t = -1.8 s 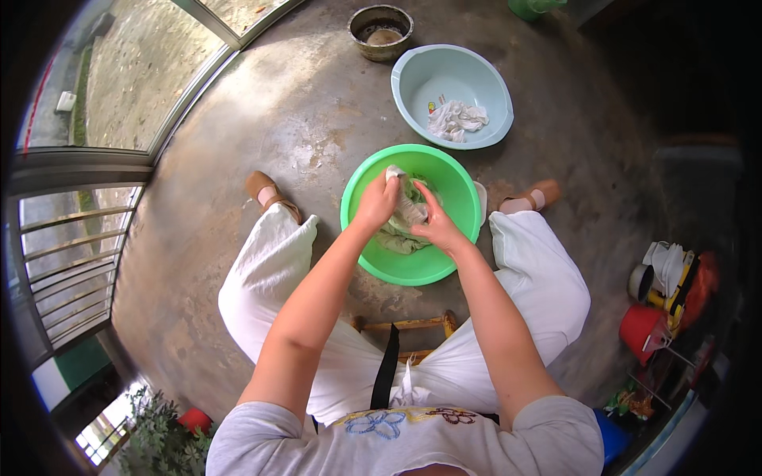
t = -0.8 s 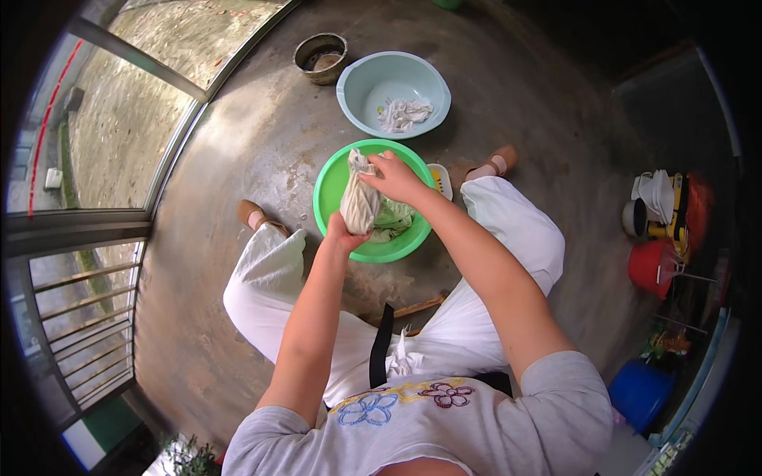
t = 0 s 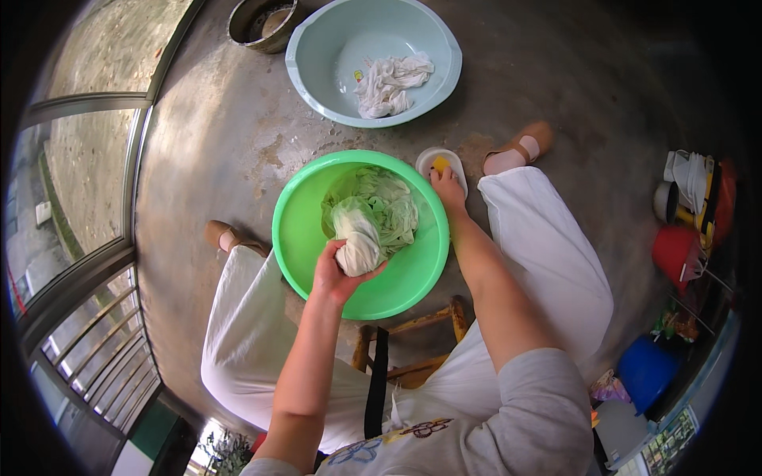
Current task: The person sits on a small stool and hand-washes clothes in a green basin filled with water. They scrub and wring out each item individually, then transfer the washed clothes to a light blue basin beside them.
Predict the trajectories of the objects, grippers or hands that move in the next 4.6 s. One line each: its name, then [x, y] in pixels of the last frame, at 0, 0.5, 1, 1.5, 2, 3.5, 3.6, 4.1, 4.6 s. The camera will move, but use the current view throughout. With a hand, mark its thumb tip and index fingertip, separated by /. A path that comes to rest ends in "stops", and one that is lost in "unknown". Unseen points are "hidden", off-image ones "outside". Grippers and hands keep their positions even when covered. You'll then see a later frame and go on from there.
off-white wet garment: [357, 242] [348, 249] [337, 279] [354, 251] [354, 244] [352, 245] [340, 258] [317, 248] [341, 260]
yellow soap piece: [441, 168] [459, 186] [386, 259] [308, 333] [298, 304] hidden [259, 330] [269, 321] hidden
left hand: [345, 241]/[362, 232] [345, 255]/[345, 237] [311, 265]/[337, 247] [322, 261]/[346, 247] [304, 253]/[321, 237] [328, 259]/[327, 248] [303, 240]/[308, 234] [293, 239]/[317, 229] [331, 260]/[324, 241]
right hand: [437, 181]/[437, 173] [455, 157]/[456, 136] [313, 253]/[309, 224] [355, 187]/[357, 178] [372, 178]/[370, 180] [349, 224]/[345, 221] [342, 247]/[340, 237] [319, 265]/[311, 234] [327, 223]/[328, 235]

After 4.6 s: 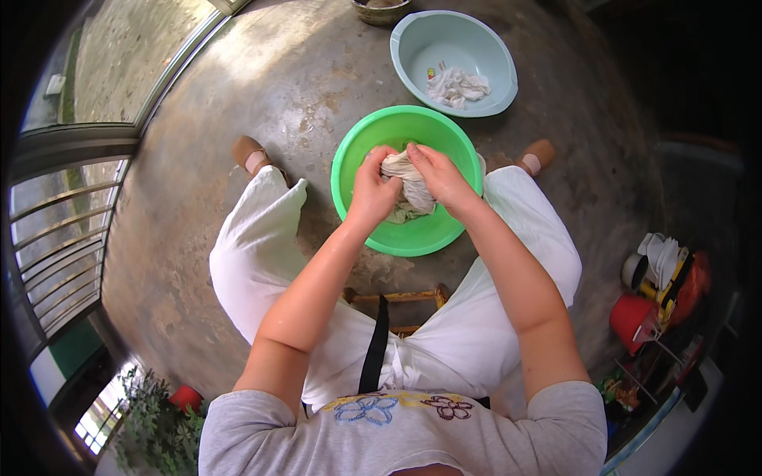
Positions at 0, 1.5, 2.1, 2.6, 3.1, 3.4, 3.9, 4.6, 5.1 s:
off-white wet garment: [406, 181] [415, 197] [384, 165] [382, 173] [394, 168] [394, 202] [404, 182] [382, 189] [441, 194]
yellow soap piece: hidden hidden hidden [422, 161] [428, 156] [431, 153] [437, 149] hidden hidden
left hand: [395, 180]/[398, 161] [415, 203]/[427, 172] [363, 148]/[396, 144] [381, 162]/[391, 156] [352, 164]/[376, 151] [384, 173]/[406, 167] [393, 165]/[404, 152] [370, 167]/[397, 155] [428, 201]/[438, 161]
right hand: [415, 144]/[403, 158] [410, 160]/[394, 165] [408, 162]/[408, 160] [405, 148]/[399, 136] [368, 184]/[350, 165] [398, 154]/[392, 142] [434, 125]/[420, 125] [388, 165]/[376, 148] [471, 146]/[454, 146]

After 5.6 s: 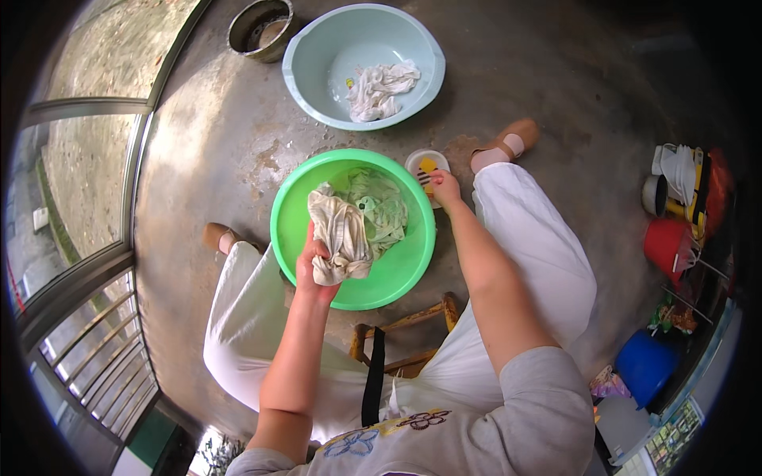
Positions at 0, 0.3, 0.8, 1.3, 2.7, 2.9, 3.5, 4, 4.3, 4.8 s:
off-white wet garment: [341, 234] [338, 236] [345, 244] [353, 243] [324, 246] [354, 247] [364, 249] [354, 225] [328, 237] [355, 245]
left hand: [327, 254]/[325, 209] [331, 262]/[329, 207] [315, 233]/[332, 215] [317, 239]/[309, 220] [296, 221]/[312, 216] [334, 219]/[347, 216] [344, 221]/[362, 221] [341, 248]/[333, 229] [308, 223]/[323, 219] [341, 223]/[352, 220]
right hand: [429, 181]/[428, 176] [443, 170]/[444, 164] [355, 231]/[353, 200] [343, 226]/[351, 228] [314, 250]/[317, 248] [324, 203]/[338, 217] [335, 203]/[354, 215] [367, 217]/[361, 207] [329, 244]/[325, 235] [330, 219]/[344, 228]

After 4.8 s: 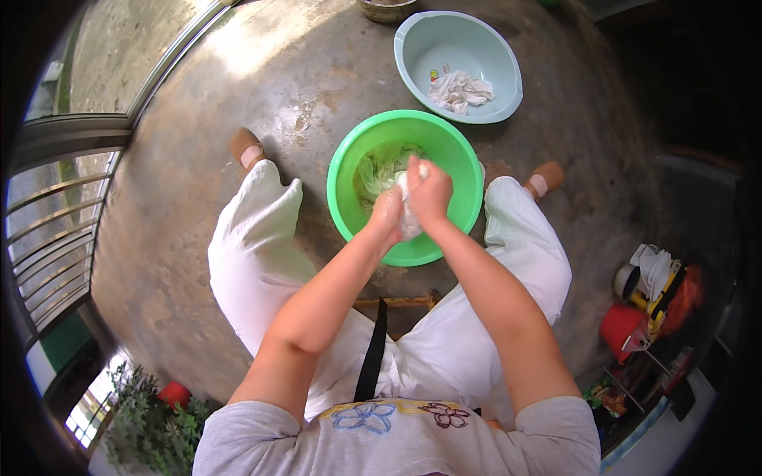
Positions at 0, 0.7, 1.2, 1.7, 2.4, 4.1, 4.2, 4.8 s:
off-white wet garment: [407, 202] [406, 192] [384, 177] [409, 196] [384, 205] [372, 199] [376, 193] [409, 190]
left hand: [399, 178]/[410, 181] [390, 190]/[391, 160] [364, 157]/[385, 166] [409, 173]/[423, 181] [381, 162]/[405, 171] [375, 161]/[397, 165] [380, 162]/[400, 167] [404, 169]/[415, 170]
right hand: [402, 167]/[408, 182] [413, 201]/[406, 189] [388, 189]/[391, 187] [413, 156]/[416, 168] [388, 203]/[384, 184] [353, 217]/[368, 212] [354, 216]/[367, 213] [420, 161]/[424, 157]

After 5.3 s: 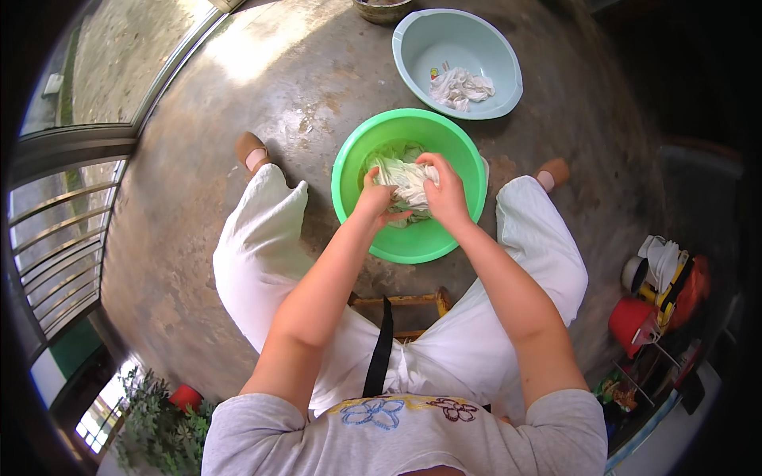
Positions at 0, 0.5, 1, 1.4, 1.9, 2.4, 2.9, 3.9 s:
off-white wet garment: [407, 184] [389, 183] [396, 171] [393, 193] [389, 172] [400, 171] [395, 193] [421, 184]
left hand: [398, 180]/[391, 177] [395, 173]/[407, 175] [374, 153]/[391, 145] [387, 168]/[393, 169] [386, 167]/[395, 166] [375, 152]/[390, 143] [380, 159]/[401, 164] [426, 194]/[400, 154]
right hand: [428, 180]/[423, 165] [397, 163]/[405, 179] [405, 177]/[417, 188] [398, 222]/[388, 213] [381, 177]/[397, 192] [404, 185]/[414, 177] [388, 217]/[381, 185] [422, 152]/[416, 160]

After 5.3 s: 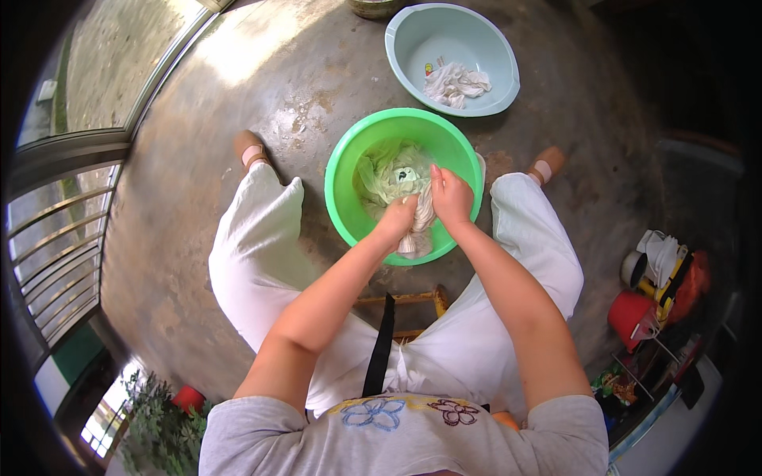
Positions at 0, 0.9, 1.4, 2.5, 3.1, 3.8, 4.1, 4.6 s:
off-white wet garment: [419, 217] [403, 209] [401, 185] [414, 173] [404, 206] [403, 180] [407, 185] [404, 187]
left hand: [415, 190]/[424, 200] [397, 192]/[390, 181] [388, 149]/[385, 141] [406, 158]/[408, 156] [402, 180]/[393, 169] [401, 150]/[399, 150] [401, 175]/[412, 168] [394, 172]/[408, 171]
right hand: [431, 172]/[436, 183] [406, 190]/[411, 181] [407, 170]/[410, 168] [419, 159]/[420, 157] [404, 181]/[406, 171] [412, 189]/[403, 183] [398, 189]/[411, 166] [389, 182]/[399, 180]

